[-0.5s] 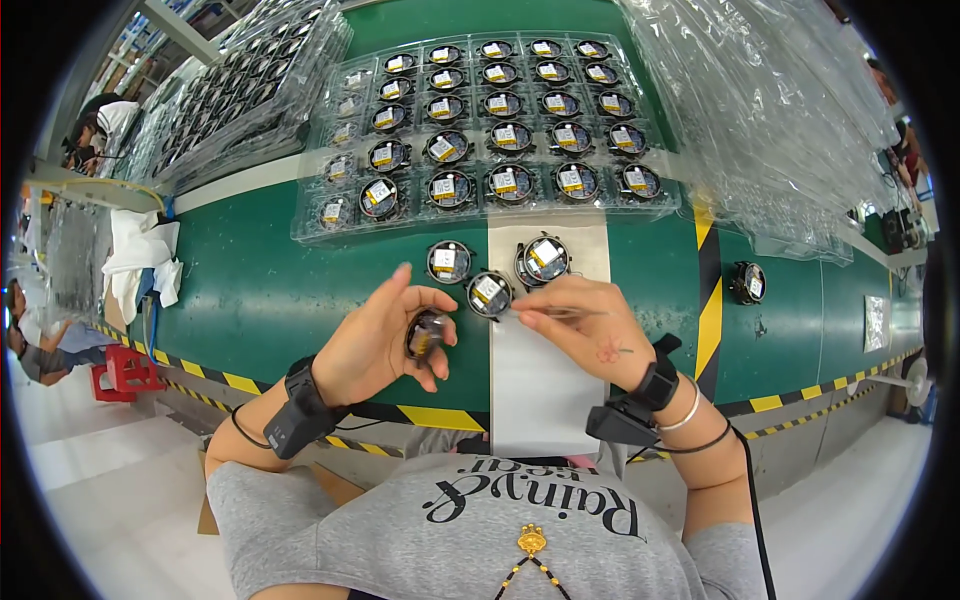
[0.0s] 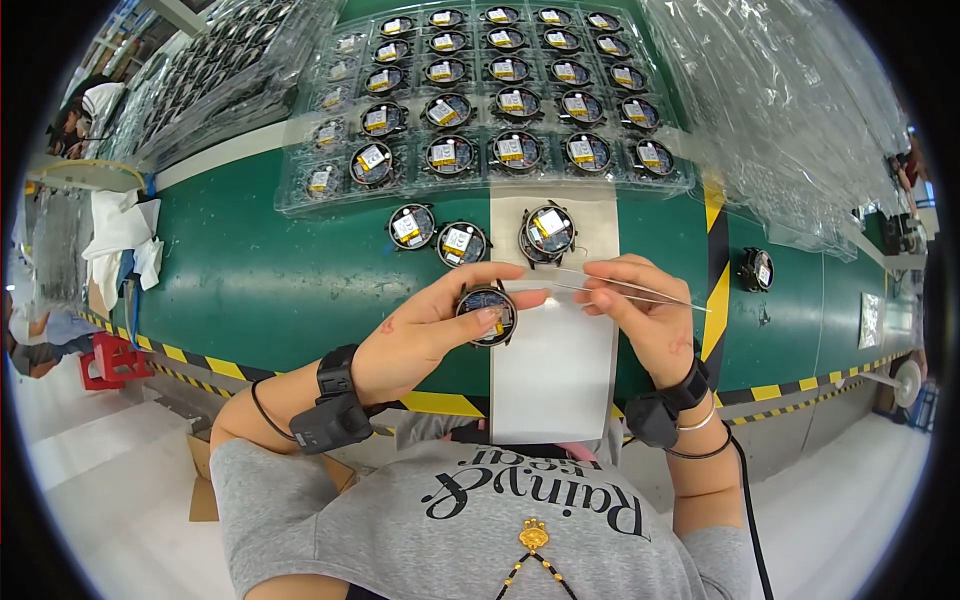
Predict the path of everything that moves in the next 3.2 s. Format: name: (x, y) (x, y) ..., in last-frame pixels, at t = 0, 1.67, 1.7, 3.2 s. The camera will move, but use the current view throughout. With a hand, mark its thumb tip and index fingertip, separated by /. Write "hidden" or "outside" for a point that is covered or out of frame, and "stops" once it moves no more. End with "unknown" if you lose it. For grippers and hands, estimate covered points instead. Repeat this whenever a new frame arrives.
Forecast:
round black smartwatch body with exposed battery: (486, 315) (530, 317) (530, 317) (508, 299)
metal tweezers: (638, 292) (607, 320) (607, 321) (643, 292)
left hand: (499, 311)/(517, 282) (517, 305)/(542, 288) (516, 305)/(542, 288) (498, 292)/(520, 273)
right hand: (595, 293)/(585, 271) (572, 314)/(587, 307) (573, 314)/(587, 307) (613, 282)/(618, 285)

